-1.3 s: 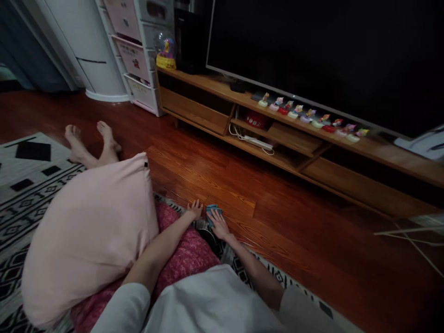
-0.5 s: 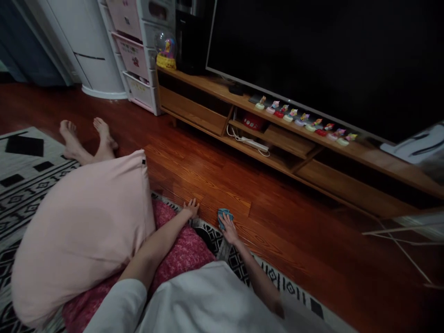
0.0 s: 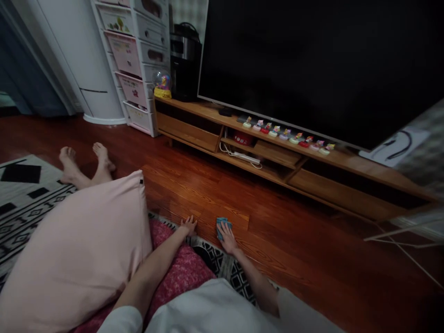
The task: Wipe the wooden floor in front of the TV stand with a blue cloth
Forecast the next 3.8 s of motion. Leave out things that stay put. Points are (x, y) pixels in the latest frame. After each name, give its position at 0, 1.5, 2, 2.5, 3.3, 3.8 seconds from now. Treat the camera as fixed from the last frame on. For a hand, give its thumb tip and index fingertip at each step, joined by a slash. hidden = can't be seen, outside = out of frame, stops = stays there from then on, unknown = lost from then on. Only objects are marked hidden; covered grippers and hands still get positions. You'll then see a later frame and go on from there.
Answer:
blue cloth: (223, 228) (244, 223) (245, 242) (244, 231) (241, 218) (228, 215)
right hand: (221, 239)/(217, 225) (237, 228)/(238, 218) (239, 251)/(237, 236) (237, 240)/(237, 228) (233, 224)/(235, 214) (223, 222)/(222, 212)

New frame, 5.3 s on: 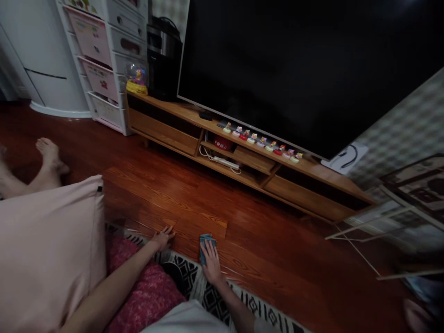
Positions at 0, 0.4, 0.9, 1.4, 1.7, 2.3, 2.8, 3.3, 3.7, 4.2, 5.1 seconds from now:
blue cloth: (207, 247) (218, 228) (202, 244) (201, 234) (216, 245) (198, 245) (220, 230) (215, 236) (216, 231) (241, 241) (243, 223)
left hand: (167, 248)/(176, 235) (166, 247)/(176, 234) (168, 247)/(177, 234) (167, 248)/(176, 234) (166, 248)/(176, 234) (167, 248)/(176, 234) (169, 248)/(177, 235) (167, 247)/(177, 235) (168, 247)/(177, 235) (172, 250)/(181, 238) (176, 254)/(192, 244)
right hand: (206, 262)/(201, 242) (212, 236)/(213, 223) (195, 254)/(194, 239) (193, 244)/(193, 231) (211, 253)/(209, 241) (190, 254)/(190, 241) (212, 234)/(213, 225) (207, 244)/(208, 234) (207, 237)/(209, 227) (233, 244)/(235, 236) (235, 221)/(239, 217)

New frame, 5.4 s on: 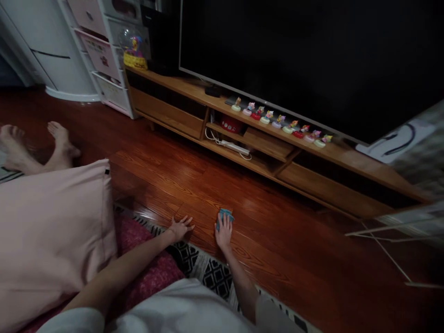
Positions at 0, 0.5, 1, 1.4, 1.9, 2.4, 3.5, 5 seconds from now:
blue cloth: (225, 219) (259, 240) (230, 240) (259, 246) (283, 240) (226, 192) (199, 196) (279, 259)
left hand: (180, 235)/(195, 228) (181, 235)/(195, 227) (179, 234)/(194, 225) (185, 236)/(199, 225) (194, 246)/(204, 230) stops
right hand: (217, 224)/(219, 214) (249, 239)/(255, 232) (223, 244)/(225, 233) (248, 244)/(256, 236) (272, 233)/(281, 231) (217, 196)/(221, 188) (195, 204)/(194, 194) (267, 255)/(275, 247)

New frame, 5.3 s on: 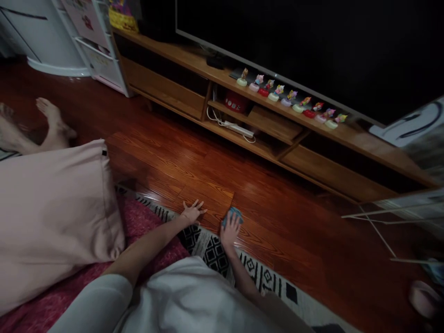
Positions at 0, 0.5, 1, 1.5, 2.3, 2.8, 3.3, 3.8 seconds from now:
blue cloth: (232, 219) (261, 211) (213, 181) (268, 210) (261, 221) (228, 215) (267, 233) (207, 209)
left hand: (199, 226)/(209, 211) (200, 224)/(208, 211) (203, 225)/(208, 208) (203, 226)/(208, 209) (199, 221)/(207, 206) (192, 220)/(203, 207) (183, 220)/(193, 207) (185, 217)/(191, 201)
right hand: (224, 224)/(229, 213) (252, 209)/(259, 203) (207, 186)/(209, 177) (260, 205)/(268, 201) (252, 223)/(257, 215) (217, 217)/(223, 208) (255, 226)/(262, 222) (198, 213)/(202, 202)

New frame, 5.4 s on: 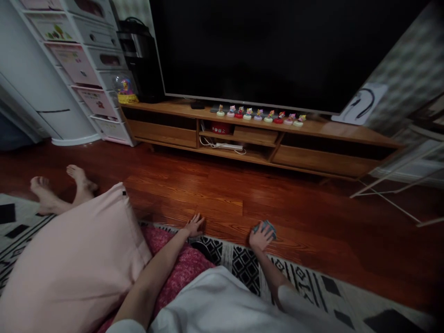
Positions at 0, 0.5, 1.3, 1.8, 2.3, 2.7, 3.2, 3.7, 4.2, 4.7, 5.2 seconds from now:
blue cloth: (265, 231) (210, 220) (184, 204) (213, 216) (175, 207) (211, 214) (196, 212) (178, 206) (219, 223) (175, 211) (216, 215)
left hand: (202, 235)/(204, 218) (203, 235)/(206, 216) (188, 213)/(188, 200) (212, 224)/(218, 217) (179, 212)/(181, 204) (209, 220)/(215, 215) (199, 221)/(202, 213) (181, 212)/(184, 205) (218, 232)/(223, 226) (180, 215)/(183, 209) (212, 224)/(220, 219)
right hand: (254, 231)/(262, 223) (219, 222)/(218, 212) (244, 224)/(241, 212) stops

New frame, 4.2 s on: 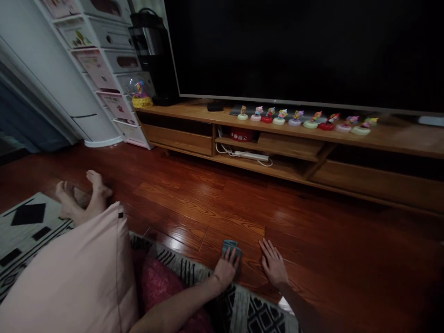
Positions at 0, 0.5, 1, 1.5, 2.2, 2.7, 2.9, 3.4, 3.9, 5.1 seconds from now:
blue cloth: (232, 251) (182, 229) (228, 241) (207, 230) (181, 225) (227, 239) (189, 223) (241, 254) (162, 216) (225, 224)
left hand: (230, 264)/(237, 255) (188, 236)/(191, 226) (223, 252)/(234, 247) (206, 245)/(215, 235) (185, 233)/(190, 223) (224, 251)/(233, 246) (190, 232)/(197, 222) (238, 269)/(246, 266) (165, 226)/(168, 215) (221, 237)/(229, 226)

